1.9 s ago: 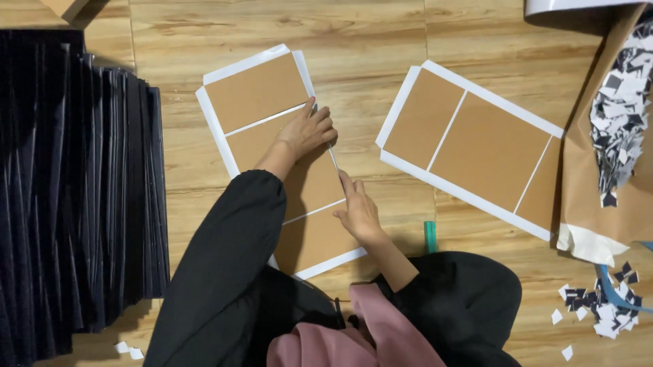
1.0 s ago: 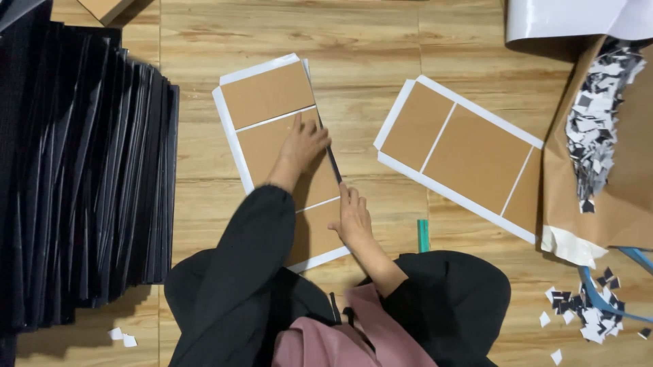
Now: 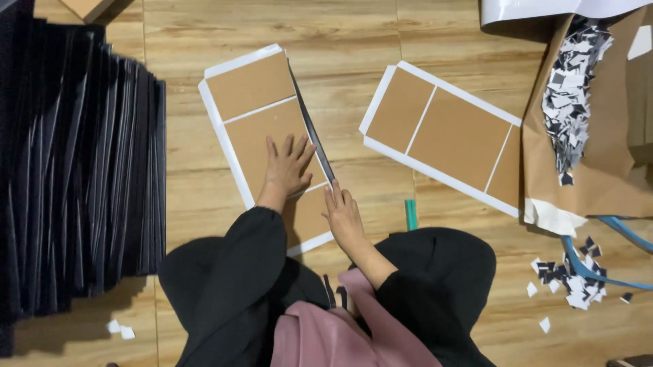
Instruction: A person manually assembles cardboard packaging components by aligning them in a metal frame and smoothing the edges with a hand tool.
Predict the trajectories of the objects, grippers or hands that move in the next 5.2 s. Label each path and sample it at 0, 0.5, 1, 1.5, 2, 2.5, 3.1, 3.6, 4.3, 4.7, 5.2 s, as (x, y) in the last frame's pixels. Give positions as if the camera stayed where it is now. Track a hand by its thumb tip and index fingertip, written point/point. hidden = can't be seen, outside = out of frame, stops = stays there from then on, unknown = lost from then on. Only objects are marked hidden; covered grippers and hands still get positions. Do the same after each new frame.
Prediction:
small green smoothing tool: (411, 215) (401, 206) (334, 203) (326, 169) (322, 146) (324, 157) (301, 100) (285, 59) (281, 67) (294, 80) (311, 174)
left hand: (311, 175)/(315, 147) (313, 167)/(311, 145) (301, 158)/(308, 138) (300, 159)/(308, 140) (300, 158)/(309, 140) (282, 106)/(291, 89) (277, 107)/(285, 79) (279, 107)/(288, 90) (280, 107)/(284, 94) (271, 105)/(268, 72) (275, 103)/(281, 86)
right hand: (323, 214)/(327, 189) (397, 210)/(404, 194) (341, 203)/(332, 196) (326, 171)/(327, 168) (319, 152)/(322, 144) (319, 158)/(324, 156) (299, 105)/(300, 97) (285, 65)/(288, 56) (283, 76)/(283, 65) (294, 88)/(296, 78) (313, 177)/(313, 172)

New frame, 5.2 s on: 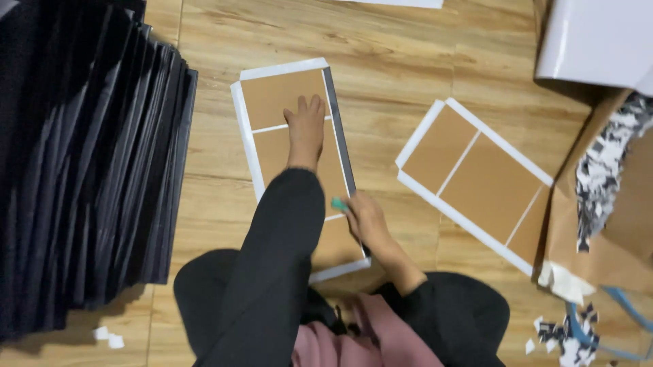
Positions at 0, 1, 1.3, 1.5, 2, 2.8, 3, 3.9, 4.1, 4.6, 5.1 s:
brown three-panel cardboard cover with paper edging: (301, 171) (318, 177) (433, 221) (364, 174) (312, 173) (303, 185) (304, 183) (300, 175) (300, 173) (298, 174) (302, 181)
small green smoothing tool: (343, 207) (467, 249) (469, 264) (469, 264) (469, 264) (469, 264) (469, 264) (354, 199) (366, 248) (348, 181) (353, 191)
left hand: (313, 121)/(322, 103) (352, 185)/(352, 186) (397, 215)/(406, 182) (329, 146)/(321, 130) (325, 182)/(339, 164) (323, 213)/(350, 177) (340, 206)/(349, 175) (329, 190)/(344, 170) (330, 190)/(346, 171) (329, 188)/(343, 164) (332, 191)/(349, 167)
right hand: (344, 210)/(345, 205) (468, 248)/(477, 248) (466, 249)/(493, 234) (461, 229)/(416, 215) (358, 223)/(374, 198) (366, 250)/(366, 227) (364, 259)/(362, 238) (360, 206)/(352, 195) (377, 256)/(368, 243) (351, 191)/(352, 181) (356, 200)/(359, 190)

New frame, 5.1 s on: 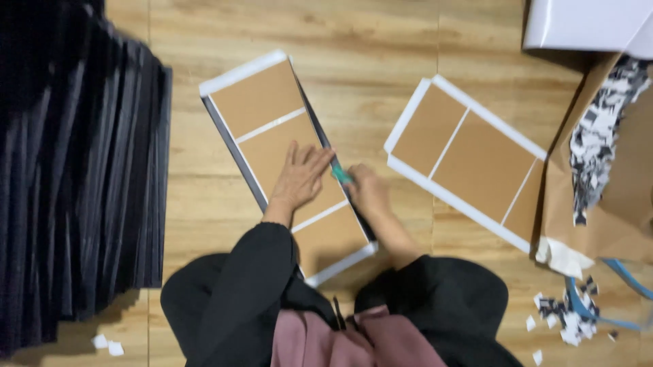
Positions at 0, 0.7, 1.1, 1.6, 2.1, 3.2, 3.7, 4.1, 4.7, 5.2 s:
brown three-panel cardboard cover with paper edging: (289, 169) (289, 166) (286, 164) (286, 165) (285, 161) (289, 165) (291, 168) (293, 166) (298, 177) (307, 176)
small green smoothing tool: (342, 175) (316, 120) (314, 113) (309, 110) (334, 147) (287, 71) (297, 95) (372, 249) (453, 254) (453, 254)
left hand: (320, 177)/(335, 150) (294, 124)/(306, 103) (291, 121)/(302, 103) (287, 120)/(300, 88) (289, 118)/(302, 95) (287, 118)/(291, 103) (284, 117)/(286, 95) (290, 130)/(285, 111) (290, 225)/(273, 225) (298, 221)/(288, 216)
right hand: (345, 184)/(348, 173) (323, 130)/(324, 122) (318, 124)/(319, 114) (311, 121)/(316, 112) (337, 156)/(340, 151) (296, 85)/(295, 74) (305, 108)/(306, 101) (376, 256)/(376, 244) (411, 245)/(413, 237) (366, 242)/(390, 229)

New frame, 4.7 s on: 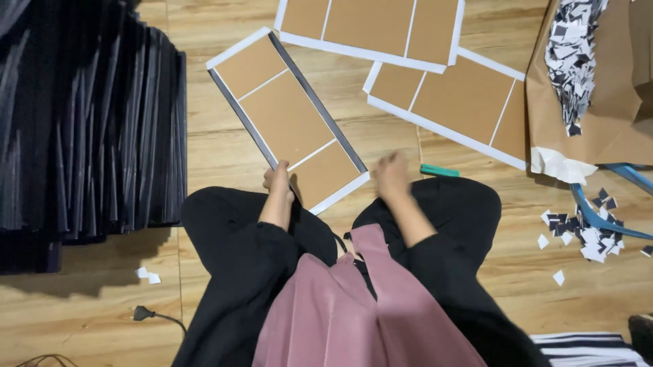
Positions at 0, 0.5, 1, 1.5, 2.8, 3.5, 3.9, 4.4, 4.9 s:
brown three-panel cardboard cover with paper edging: (289, 120) (295, 115) (284, 133) (283, 142) (276, 142) stops
small green smoothing tool: (440, 170) (440, 170) (440, 170) (440, 170) (409, 140) (363, 179) (376, 150) (361, 150) (375, 128)
left hand: (286, 162)/(274, 169) (295, 163)/(288, 163) (334, 188)/(328, 187) (355, 180)/(362, 120) (353, 176)/(366, 119) (349, 177)/(361, 121) (348, 175)/(359, 120) (351, 178)/(365, 112) (350, 177)/(362, 117)
right hand: (394, 162)/(398, 159) (351, 162)/(374, 153) (359, 173)/(378, 141) (363, 174)/(384, 144) (408, 147)/(411, 139) (364, 188)/(366, 177) (379, 150)/(382, 147) (362, 160)/(362, 145) (374, 132)/(383, 123)

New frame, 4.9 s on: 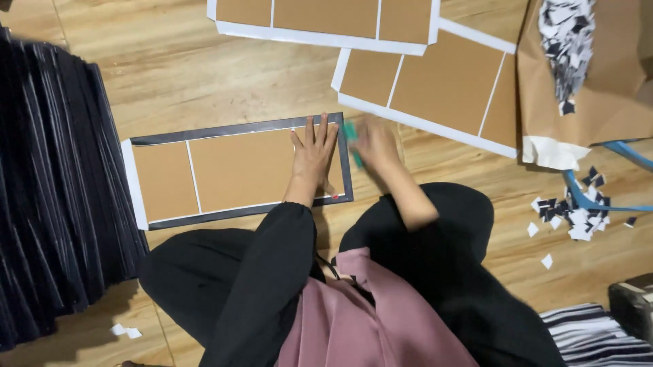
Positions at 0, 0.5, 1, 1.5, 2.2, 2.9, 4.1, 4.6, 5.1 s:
brown three-panel cardboard cover with paper edging: (240, 170) (244, 170) (247, 167) (294, 183) (270, 172) (255, 170) (250, 173) stops
small green smoothing tool: (352, 138) (348, 193) (440, 165) (463, 179) (463, 179) (463, 179) (352, 116) (357, 193) (348, 112)
left hand: (331, 197)/(336, 127) (326, 184)/(336, 124) (348, 168)/(350, 169) (320, 112)/(340, 114) (159, 177)/(135, 166) (342, 194)/(336, 122) (339, 192)/(343, 128) (339, 192)/(342, 128) (337, 192)/(334, 129)
right hand: (352, 141)/(360, 129) (356, 201)/(351, 193) (446, 171)/(448, 160) (432, 156)/(449, 137) (387, 151)/(378, 147) (365, 165)/(362, 150) (353, 124)/(356, 115) (357, 201)/(359, 191) (347, 116)/(353, 108)

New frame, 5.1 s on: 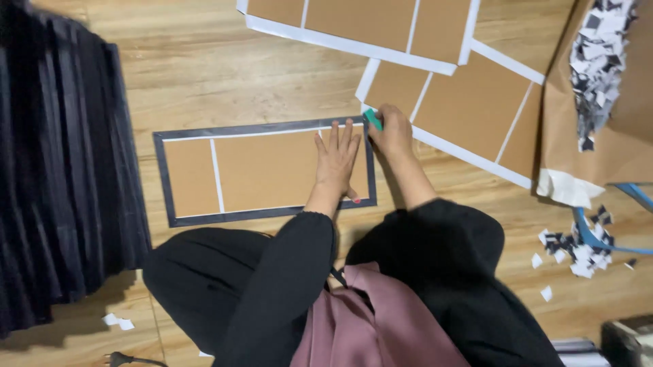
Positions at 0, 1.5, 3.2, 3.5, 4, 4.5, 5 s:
brown three-panel cardboard cover with paper edging: (267, 171) (301, 176) hidden hidden hidden hidden hidden
small green smoothing tool: (373, 120) (467, 206) stops
brown three-panel cardboard cover with white flaps: (459, 112) (459, 112) (459, 116) (444, 123) (450, 119) stops
brown three-panel cardboard cover with white flaps: (360, 19) (360, 19) (360, 19) (360, 19) outside (332, 47) (286, 124)
left hand: (353, 198)/(358, 136) (186, 175)/(183, 176) outside (320, 163)/(307, 123) (339, 168)/(333, 135) (306, 160)/(300, 141) (259, 193)/(255, 185)
right hand: (371, 124)/(378, 117) (390, 177)/(393, 170) (429, 150)/(450, 138) (418, 136)/(438, 130) (448, 31)/(488, 33) (367, 117)/(379, 107) (357, 181)/(373, 170)

